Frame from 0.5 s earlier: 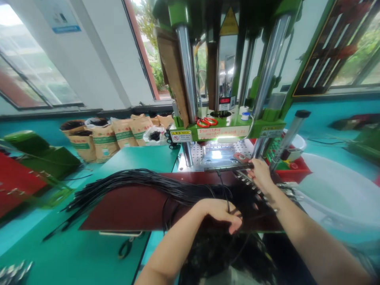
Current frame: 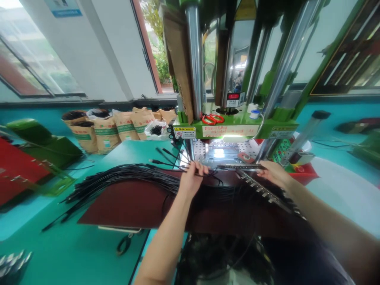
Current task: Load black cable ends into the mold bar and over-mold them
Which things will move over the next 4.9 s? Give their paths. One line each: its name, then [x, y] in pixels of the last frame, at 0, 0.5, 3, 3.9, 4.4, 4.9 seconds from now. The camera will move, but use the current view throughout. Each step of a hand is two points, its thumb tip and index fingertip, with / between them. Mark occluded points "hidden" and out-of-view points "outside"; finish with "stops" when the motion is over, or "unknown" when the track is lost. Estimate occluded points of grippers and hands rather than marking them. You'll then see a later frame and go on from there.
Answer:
metal mold bar: [264, 192] [264, 192] [256, 186] hidden hidden hidden
bunch of black cables: [189, 167] [181, 163] hidden hidden hidden hidden
bunch of black cables: [251, 204] [251, 204] [242, 205] [229, 162] [226, 163] [226, 170]
left hand: [195, 162]/[200, 170] [182, 156]/[187, 161] [231, 238]/[225, 228] [235, 164]/[233, 170] [231, 159]/[230, 165] [202, 193]/[206, 170]

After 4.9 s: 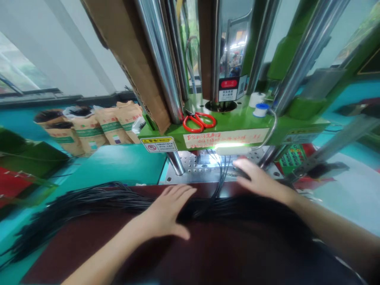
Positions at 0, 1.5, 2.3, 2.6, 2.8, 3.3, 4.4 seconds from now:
left hand: [191, 228]/[197, 189] [204, 156]/[203, 151] [206, 156]/[206, 154] [212, 153]/[211, 154] [212, 155]/[212, 156] [216, 154]/[216, 153] [194, 232]/[196, 211]
right hand: [237, 181]/[231, 165] [235, 155]/[233, 156] unknown

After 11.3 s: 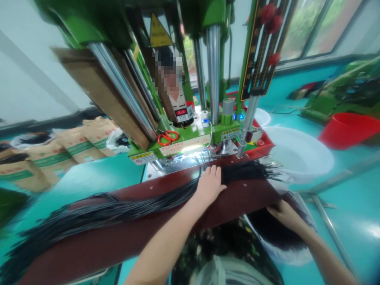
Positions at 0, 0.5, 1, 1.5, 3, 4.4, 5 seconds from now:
bunch of black cables: hidden hidden [240, 166] [258, 175] [256, 171] [248, 205] [246, 206]
left hand: [225, 185]/[220, 170] [222, 179]/[221, 173] [221, 171]/[220, 171] [227, 189]/[230, 187] [220, 181]/[225, 177] [250, 205]/[256, 214] [245, 187]/[254, 192]
right hand: [268, 206]/[263, 200] [276, 215]/[267, 204] [263, 217]/[250, 204] [276, 155]/[266, 148] [278, 157]/[265, 155] [236, 190]/[222, 186] [238, 164]/[228, 167]

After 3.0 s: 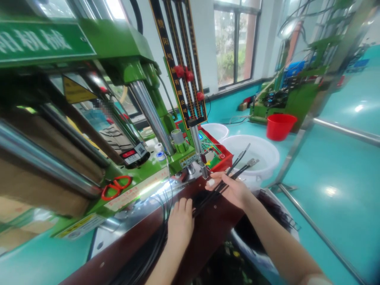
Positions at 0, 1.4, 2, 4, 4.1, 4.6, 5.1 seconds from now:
bunch of black cables: [215, 190] [209, 237] [209, 237] [214, 234] [214, 234] [216, 243] [216, 249]
left hand: [188, 213]/[193, 206] [210, 236]/[221, 240] [206, 215]/[218, 214] [213, 211]/[218, 213] [213, 212]/[219, 210] [218, 222]/[224, 232] [210, 216]/[219, 230]
right hand: [222, 175]/[213, 176] [193, 226]/[181, 226] [192, 193]/[185, 199] [228, 218]/[230, 221] [218, 211]/[218, 218] [207, 201]/[203, 191] [190, 232]/[182, 233]

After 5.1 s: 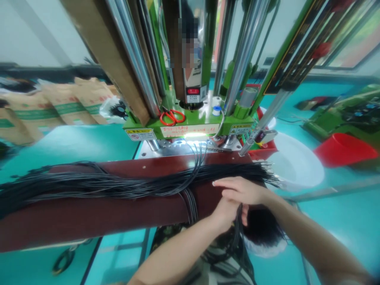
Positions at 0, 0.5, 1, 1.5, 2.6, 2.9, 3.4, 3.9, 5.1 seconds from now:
metal mold bar: hidden [218, 147] [221, 169] [228, 168] [225, 169] [229, 169] [222, 172] [224, 173] [221, 178]
bunch of black cables: [239, 218] [215, 207] [214, 212] [220, 219] [216, 217] [217, 217] [215, 218] [215, 218] [212, 218]
left hand: [245, 191]/[247, 206] [215, 178]/[216, 182] [225, 181]/[218, 185] [239, 189]/[229, 192] [230, 182]/[226, 189] [222, 176]/[221, 181] [225, 183]/[223, 189] [222, 178]/[217, 185] [218, 177]/[208, 189]
right hand: [225, 192]/[214, 188] [226, 151]/[221, 149] [233, 183]/[230, 182] [238, 182]/[230, 177] [235, 185]/[230, 175] [239, 182]/[234, 175] [234, 189]/[227, 178] [237, 186]/[230, 177] [236, 191]/[228, 182]

